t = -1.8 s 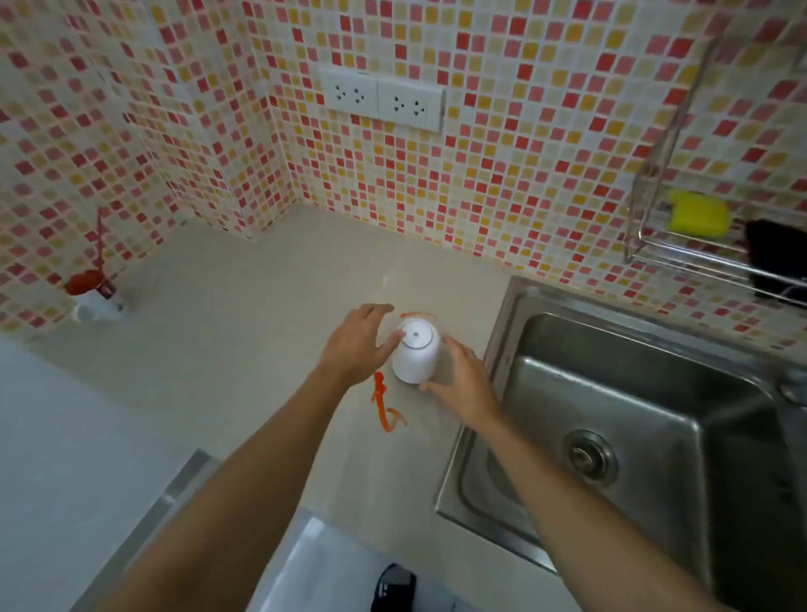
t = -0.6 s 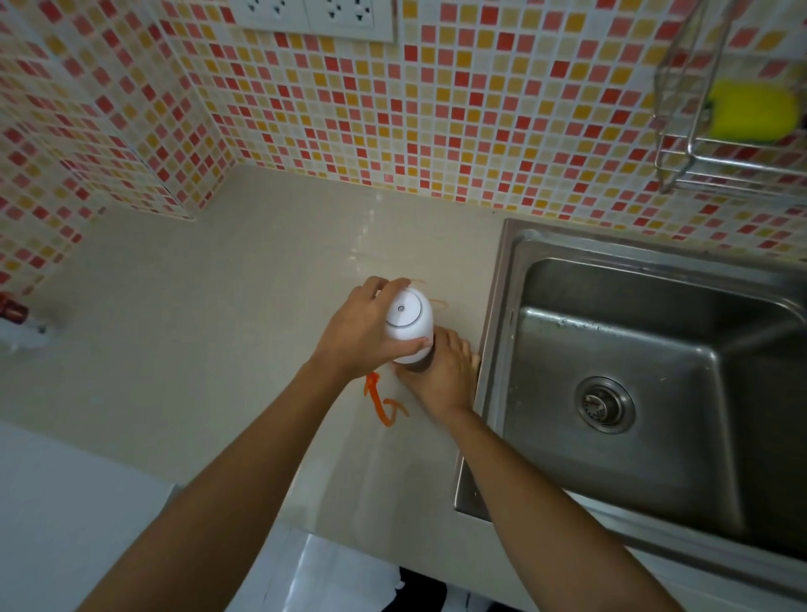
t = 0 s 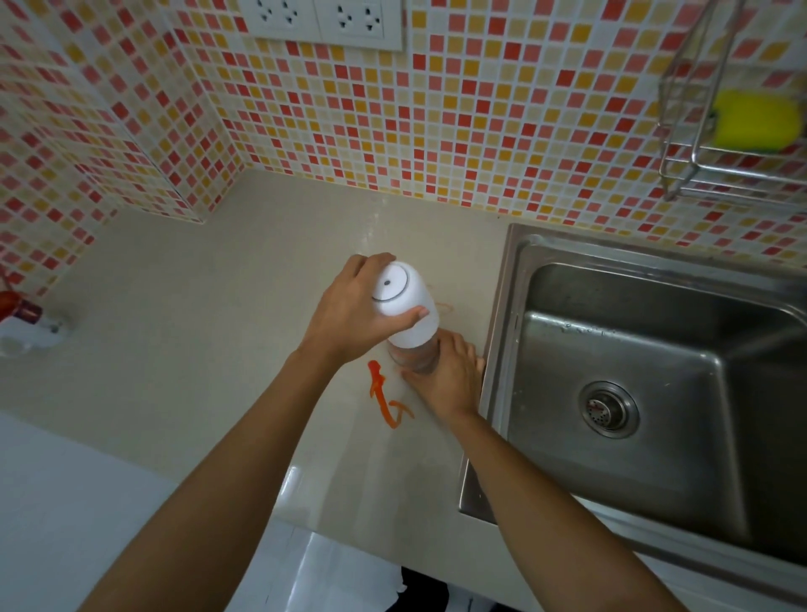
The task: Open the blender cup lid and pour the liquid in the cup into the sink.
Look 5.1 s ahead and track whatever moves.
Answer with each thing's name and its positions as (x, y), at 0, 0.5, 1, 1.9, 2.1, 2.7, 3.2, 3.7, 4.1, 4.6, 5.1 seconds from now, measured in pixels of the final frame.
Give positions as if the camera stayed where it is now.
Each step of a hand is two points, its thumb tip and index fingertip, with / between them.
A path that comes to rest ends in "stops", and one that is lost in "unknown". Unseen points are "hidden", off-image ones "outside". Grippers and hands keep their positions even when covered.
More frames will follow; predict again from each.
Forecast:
white blender lid: (405, 303) (362, 276) (369, 235) (405, 223) stops
clear blender cup: (415, 355) (411, 337) (420, 337) (420, 337) (420, 336) (420, 336) (422, 337) (458, 344) (618, 381) (669, 413) (674, 409)
left hand: (420, 311)/(390, 255) (345, 273)/(343, 274) (372, 240)/(366, 247) (419, 255)/(393, 212) (420, 252)/(395, 210) (369, 259)/(365, 246) (426, 370)/(414, 308) (482, 373)/(452, 322) (642, 423)/(608, 351) (678, 449)/(660, 388) (671, 438)/(679, 383)
right hand: (398, 364)/(432, 330) (396, 365)/(433, 330) (399, 360)/(437, 329) (396, 356)/(439, 324) (396, 355)/(438, 324) (399, 357)/(438, 329) (461, 385)/(482, 350) (517, 429)/(527, 399) (678, 499)/(699, 462) (742, 544)/(727, 562) (733, 539)/(724, 519)

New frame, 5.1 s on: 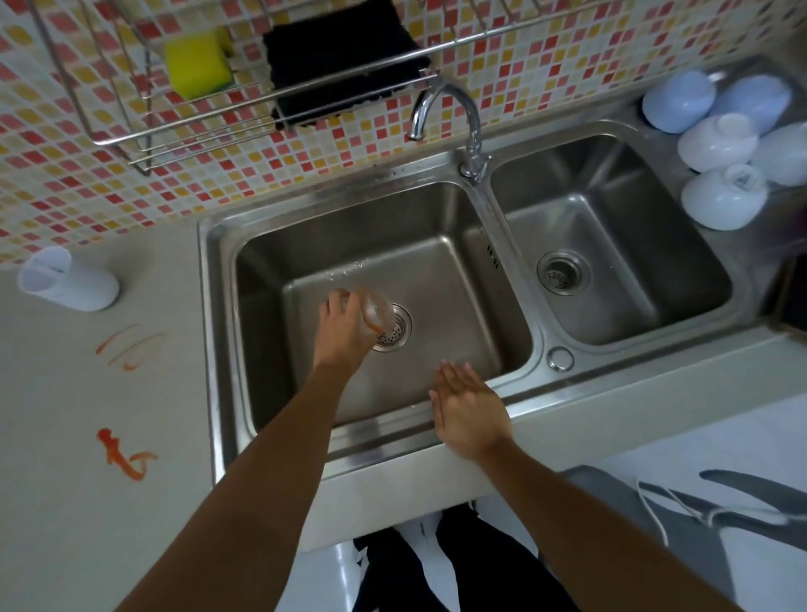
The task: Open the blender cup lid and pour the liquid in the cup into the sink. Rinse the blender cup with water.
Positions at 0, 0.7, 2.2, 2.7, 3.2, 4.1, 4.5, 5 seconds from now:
clear blender cup: (372, 314) (361, 311) (404, 201) (409, 180) (425, 174) (425, 173) (423, 161) (412, 169)
left hand: (381, 338)/(365, 291) (339, 336)/(354, 292) (430, 231)/(392, 184) (428, 204)/(393, 162) (453, 194)/(415, 152) (456, 195)/(409, 159) (457, 185)/(407, 151) (446, 189)/(397, 151)
right hand: (437, 391)/(445, 374) (435, 392)/(445, 372) (497, 171)/(501, 163) (482, 156)/(476, 169) (471, 173)/(466, 181) (468, 173)/(466, 180) (468, 173)/(465, 181) (486, 153)/(480, 159)

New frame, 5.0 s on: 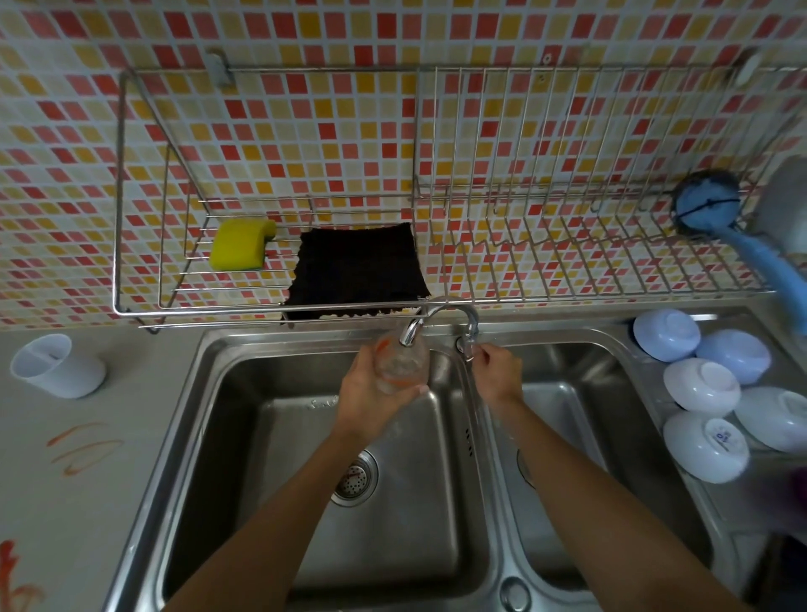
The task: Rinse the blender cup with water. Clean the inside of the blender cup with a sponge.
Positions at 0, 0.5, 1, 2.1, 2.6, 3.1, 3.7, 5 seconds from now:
clear blender cup: (400, 362) (394, 391) (389, 400) (389, 468) (377, 466) (353, 477) (280, 441) (181, 392)
yellow and green sponge: (241, 244) (241, 244) (241, 244) (241, 244) (241, 244) (241, 244) (241, 244) (202, 239)
left hand: (426, 390)/(391, 342) (419, 421)/(380, 368) (413, 431)/(375, 381) (391, 487)/(390, 443) (359, 474)/(377, 440) (346, 497)/(351, 450) (303, 470)/(261, 420) (217, 423)/(169, 352)
right hand: (478, 347)/(472, 348) (466, 486)/(481, 451) (491, 514)/(484, 461) (481, 508)/(484, 458) (482, 505)/(485, 454) (485, 502)/(485, 456) (356, 443)/(355, 425) (209, 246)/(195, 209)

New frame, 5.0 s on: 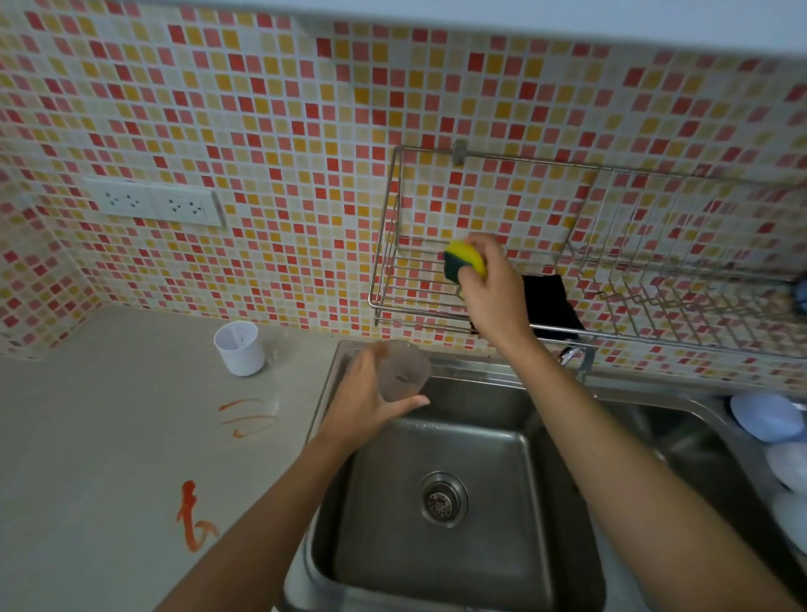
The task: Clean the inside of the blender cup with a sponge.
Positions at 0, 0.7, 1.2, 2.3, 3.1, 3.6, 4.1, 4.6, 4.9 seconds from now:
clear blender cup: (401, 371) (446, 390) (462, 399) (466, 393) (459, 378) (462, 377) (464, 386) (462, 371) (459, 371)
yellow and green sponge: (463, 261) (499, 392) (456, 415) (466, 407) (464, 386) (466, 386) (468, 399) (463, 388) (455, 388)
left hand: (430, 399)/(391, 341) (450, 417)/(450, 358) (456, 428)/(459, 376) (468, 420)/(466, 370) (473, 412)/(455, 349) (468, 406)/(466, 349) (472, 417)/(472, 361) (471, 406)/(464, 342) (464, 400)/(451, 347)
right hand: (465, 267)/(462, 241) (493, 399)/(490, 379) (471, 431)/(455, 420) (478, 423)/(463, 414) (477, 404)/(466, 395) (484, 413)/(467, 395) (487, 424)/(470, 408) (477, 392)/(473, 392) (466, 400)/(459, 393)

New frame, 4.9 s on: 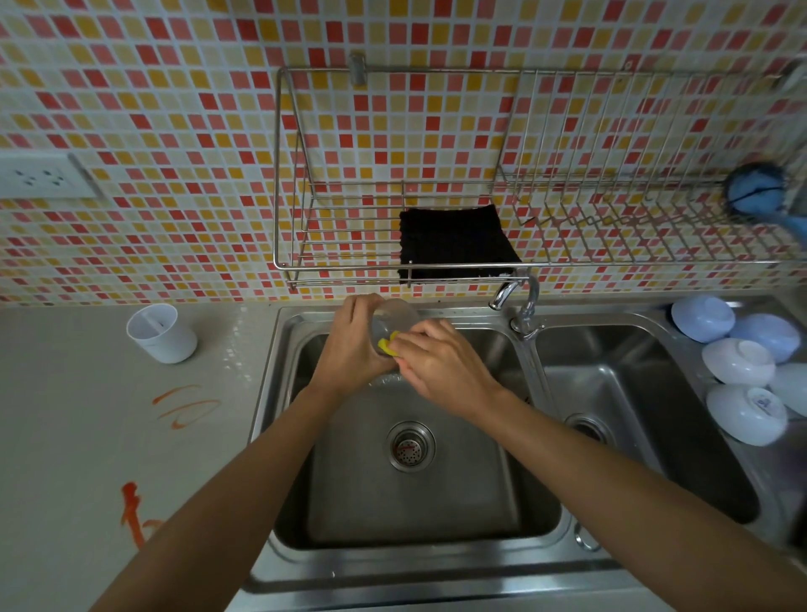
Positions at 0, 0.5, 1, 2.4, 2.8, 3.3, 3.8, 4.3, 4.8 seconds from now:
yellow and green sponge: (388, 344) (396, 354) (393, 351) (403, 344) (398, 334) (401, 329) (406, 335) (407, 332) (403, 319)
left hand: (402, 355)/(382, 301) (404, 363)/(395, 304) (397, 368)/(394, 312) (401, 366)/(399, 309) (413, 366)/(379, 297) (402, 359)/(396, 301) (409, 356)/(408, 299) (408, 370)/(401, 312) (418, 361)/(414, 302)
right hand: (400, 355)/(394, 349) (403, 362)/(387, 357) (411, 367)/(400, 362) (420, 359)/(406, 354) (407, 351)/(402, 343) (427, 356)/(411, 345) (427, 359)/(403, 348) (427, 353)/(420, 354) (428, 345)/(417, 334)

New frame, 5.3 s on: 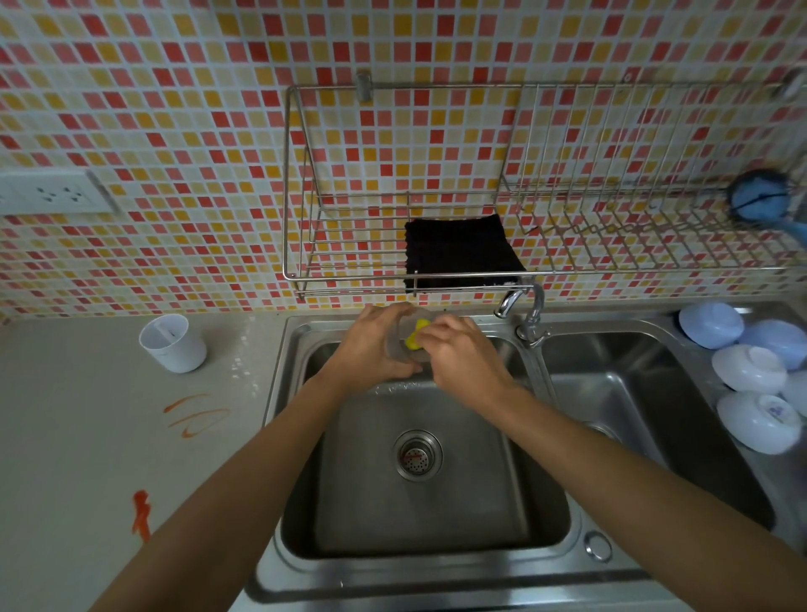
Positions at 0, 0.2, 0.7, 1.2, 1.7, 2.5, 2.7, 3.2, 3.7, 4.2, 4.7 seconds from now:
clear blender cup: (412, 336) (403, 337) (413, 339) (405, 347) (401, 356) (365, 354) (362, 360) (364, 366) (355, 351) (350, 357) (358, 357)
yellow and green sponge: (416, 333) (407, 321) (404, 354) (417, 348) (415, 368) (429, 389) (430, 392) (434, 391) (361, 233) (345, 245) (345, 245)
left hand: (422, 366)/(415, 307) (423, 365)/(414, 306) (410, 369)/(416, 313) (410, 374)/(408, 318) (396, 382)/(401, 325) (373, 383)/(361, 322) (372, 388)/(359, 326) (371, 393)/(360, 331) (367, 378)/(350, 318) (369, 386)/(348, 328) (371, 385)/(349, 325)
right hand: (441, 362)/(423, 351) (428, 347)/(413, 333) (420, 357)/(404, 350) (439, 373)/(418, 360) (431, 377)/(409, 370) (424, 381)/(411, 356) (427, 375)/(422, 376) (438, 368)/(427, 372) (342, 221)/(357, 217) (351, 233)/(363, 241) (350, 246)/(350, 238)

